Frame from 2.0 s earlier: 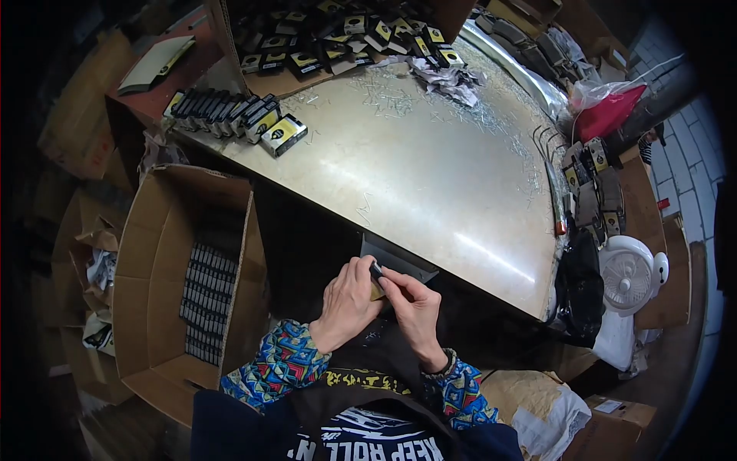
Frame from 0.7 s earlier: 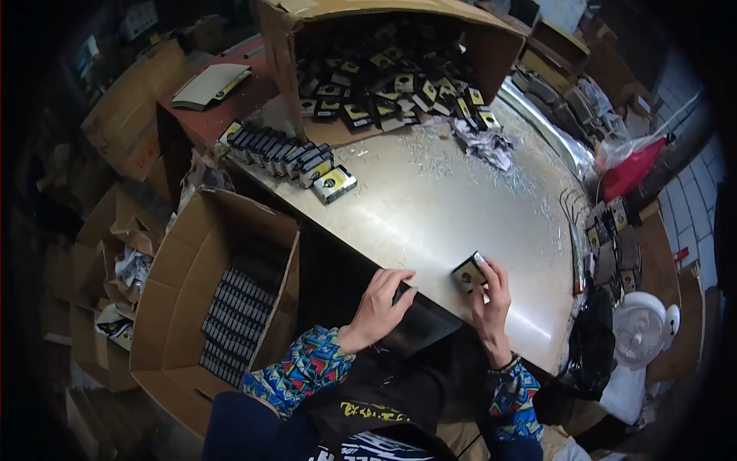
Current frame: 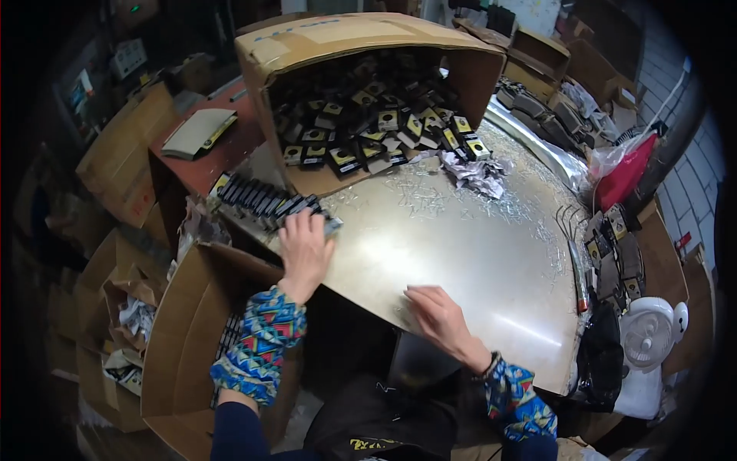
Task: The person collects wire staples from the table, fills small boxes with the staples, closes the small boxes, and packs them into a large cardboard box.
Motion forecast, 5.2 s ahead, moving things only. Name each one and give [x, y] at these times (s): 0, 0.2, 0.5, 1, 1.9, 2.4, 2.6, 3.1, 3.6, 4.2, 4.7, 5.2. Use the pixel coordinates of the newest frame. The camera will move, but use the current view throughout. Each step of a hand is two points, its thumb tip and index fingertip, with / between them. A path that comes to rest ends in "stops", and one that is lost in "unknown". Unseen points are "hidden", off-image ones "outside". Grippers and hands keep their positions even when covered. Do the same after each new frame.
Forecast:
small black and yellow box: hidden hidden [351, 162] [374, 181] [407, 310] [408, 308] [409, 309] [409, 310] [402, 326] [364, 375] [369, 394] [389, 402]
bunch of wire staples: hidden hidden hidden hidden hidden hidden hidden hidden [492, 276] [498, 277] [488, 315] [488, 315]
left hand: [335, 241]/[323, 221] [338, 186]/[344, 173] [339, 168]/[358, 155] [375, 189]/[367, 182] [406, 292]/[416, 299] [408, 290]/[416, 296] [409, 292]/[416, 298] [409, 288]/[416, 296] [403, 302]/[410, 307] [360, 353]/[369, 352] [376, 384]/[378, 379] [391, 391]/[395, 384]
right hand: [412, 304]/[408, 289] [415, 217]/[418, 204] [478, 228]/[481, 218] [520, 264]/[523, 253] [520, 232]/[521, 229] [528, 237]/[529, 231] [534, 228]/[535, 222] [527, 235]/[526, 230] [522, 242]/[524, 238] [490, 295]/[495, 275] [510, 290]/[509, 276] [485, 290]/[485, 274]

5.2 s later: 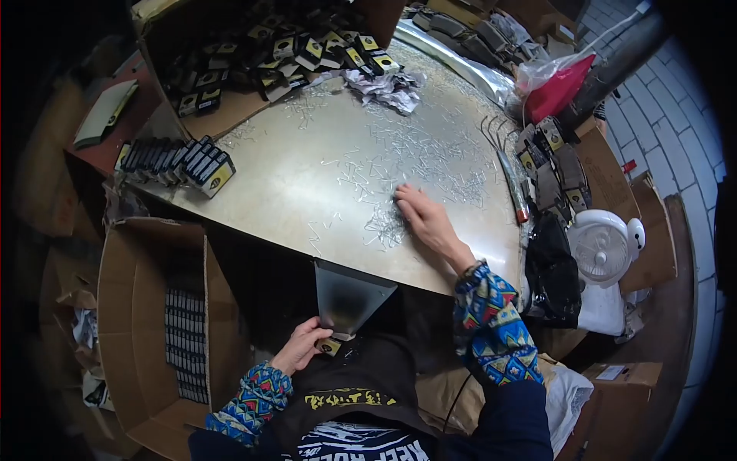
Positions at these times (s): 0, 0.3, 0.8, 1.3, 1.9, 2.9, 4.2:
small black and yellow box: [330, 343] [331, 344] [333, 351] [329, 342] [331, 312] [341, 304] [343, 302]
bunch of wire staples: [387, 224] [384, 223] [325, 308] [318, 309] [311, 310] [328, 307] hidden
left hand: [329, 331]/[332, 323] [329, 332]/[333, 322] [331, 336]/[333, 327] [339, 349]/[321, 322] [344, 321]/[318, 285] [347, 323]/[330, 278] [350, 310]/[333, 284]
right hand: [406, 204]/[404, 187] [362, 206]/[366, 181] [351, 300]/[339, 278] [340, 351]/[326, 332] [335, 317]/[345, 278] [362, 295]/[367, 266] [349, 303]/[350, 290]

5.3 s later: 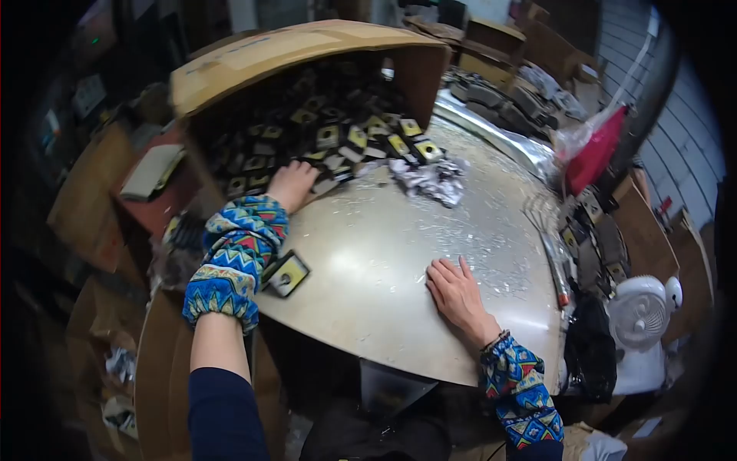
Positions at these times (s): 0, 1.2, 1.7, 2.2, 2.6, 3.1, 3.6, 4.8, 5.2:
small black and yellow box: hidden [344, 180] [345, 235] [366, 421] [375, 424] [374, 419] [367, 411] [371, 381] [381, 382]
bunch of wire staples: hidden [462, 233] [421, 311] [395, 367] [372, 414] [364, 418] [356, 422] [365, 392] [376, 400]
left hand: [303, 192]/[314, 174] [337, 194]/[344, 164] [370, 229]/[364, 217] [368, 419]/[369, 413] [372, 419]/[373, 410] [379, 427]/[365, 410] [374, 426]/[358, 399] [382, 406]/[353, 368] [375, 411]/[366, 376]
right hand: [431, 279]/[433, 263] [454, 287]/[460, 264] [433, 307]/[430, 290] [377, 354]/[384, 332] [389, 398]/[386, 383] [375, 432]/[366, 419] [384, 418]/[381, 408] [389, 405]/[391, 394] [390, 393]/[393, 386]

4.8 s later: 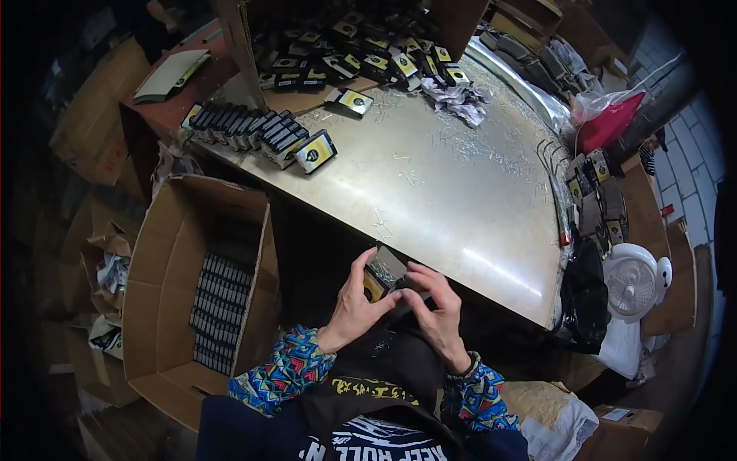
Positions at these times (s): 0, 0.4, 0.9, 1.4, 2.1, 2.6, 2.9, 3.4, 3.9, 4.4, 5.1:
small black and yellow box: [380, 278] [390, 282] [389, 284] [395, 282] [396, 278] [391, 284] [390, 282] [346, 169] [328, 159] stops
small black and yellow box: [351, 104] [351, 104] [351, 104] [351, 104] [351, 104] [351, 104] [351, 104] [351, 104] [366, 94] [403, 144] [357, 327]
bunch of wire staples: [383, 273] [394, 284] hidden hidden hidden hidden hidden hidden hidden hidden hidden
bunch of wire staples: hidden hidden hidden hidden hidden hidden hidden hidden [499, 158] [472, 199] [445, 208]
left hand: [397, 294]/[372, 249] [388, 301]/[388, 254] [393, 301]/[392, 268] [396, 302]/[392, 259] [406, 292]/[395, 253] [404, 297]/[386, 262] [401, 295]/[386, 262] [360, 185]/[354, 145] [377, 114]/[372, 102] [408, 161]/[401, 119] [360, 319]/[360, 311]
right hand: [406, 291]/[410, 278] [406, 281]/[409, 274] [405, 278]/[410, 276] [415, 271]/[413, 271] [411, 289]/[414, 269] [403, 284]/[404, 271] [403, 282]/[404, 271] [397, 205]/[397, 189] [484, 168]/[491, 153] [465, 194]/[465, 178] [437, 213]/[445, 190]

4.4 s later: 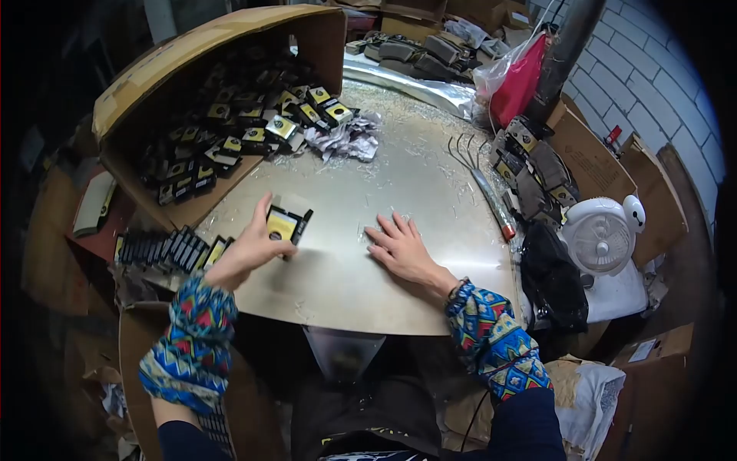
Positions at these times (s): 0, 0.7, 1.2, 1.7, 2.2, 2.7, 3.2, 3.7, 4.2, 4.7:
small black and yellow box: [284, 227] [330, 393] [347, 398] [346, 387] [336, 393] [318, 376] [348, 338] [342, 356] [334, 351] [335, 348]
bunch of wire staples: [386, 242] [355, 267] [327, 317] [341, 380] [326, 382] [306, 383] [309, 375] [311, 366] [315, 356] [316, 356]
left hand: [292, 245]/[277, 200] [327, 387]/[326, 379] [336, 385]/[335, 380] [354, 397]/[327, 375] [340, 404]/[322, 385] [327, 385]/[290, 361] [342, 375]/[300, 343] [340, 374]/[312, 348] [335, 373]/[302, 347] [338, 373]/[301, 345]
right hand: [374, 241]/[372, 222] [347, 276]/[349, 249] [317, 340]/[312, 319] [344, 378]/[333, 368] [338, 414]/[321, 403] [333, 376]/[327, 367] [354, 336]/[351, 334] [329, 368]/[322, 350] [328, 361]/[323, 336] [329, 371]/[322, 354]

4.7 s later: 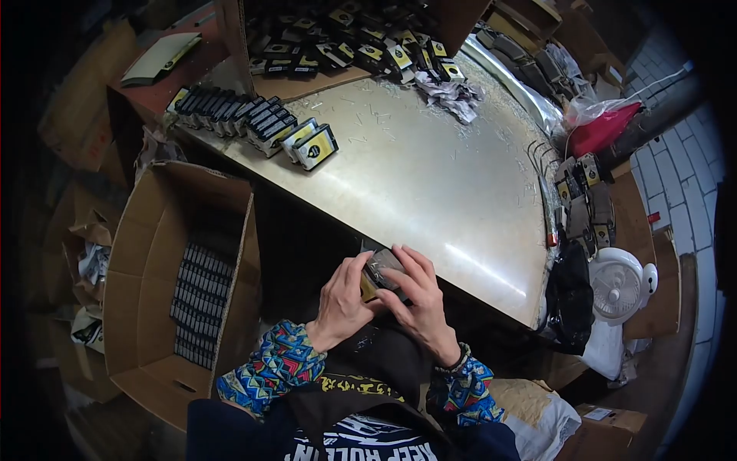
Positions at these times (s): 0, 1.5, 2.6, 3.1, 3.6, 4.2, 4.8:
small black and yellow box: [379, 274] [375, 281] [432, 253] [391, 180] [330, 152] stops
small black and yellow box: hidden hidden hidden hidden hidden [334, 73] [417, 196]
left hand: [384, 296]/[368, 251] [388, 296]/[370, 258] [410, 285]/[396, 231] [386, 192]/[388, 166] [323, 58]/[336, 45] [318, 82]/[315, 61] [412, 219]/[407, 180]
right hand: [386, 288]/[390, 267] [387, 291]/[388, 275] [446, 266]/[446, 249] [422, 206]/[423, 186] [464, 147]/[467, 137] [462, 110]/[465, 101] [461, 200]/[464, 181]

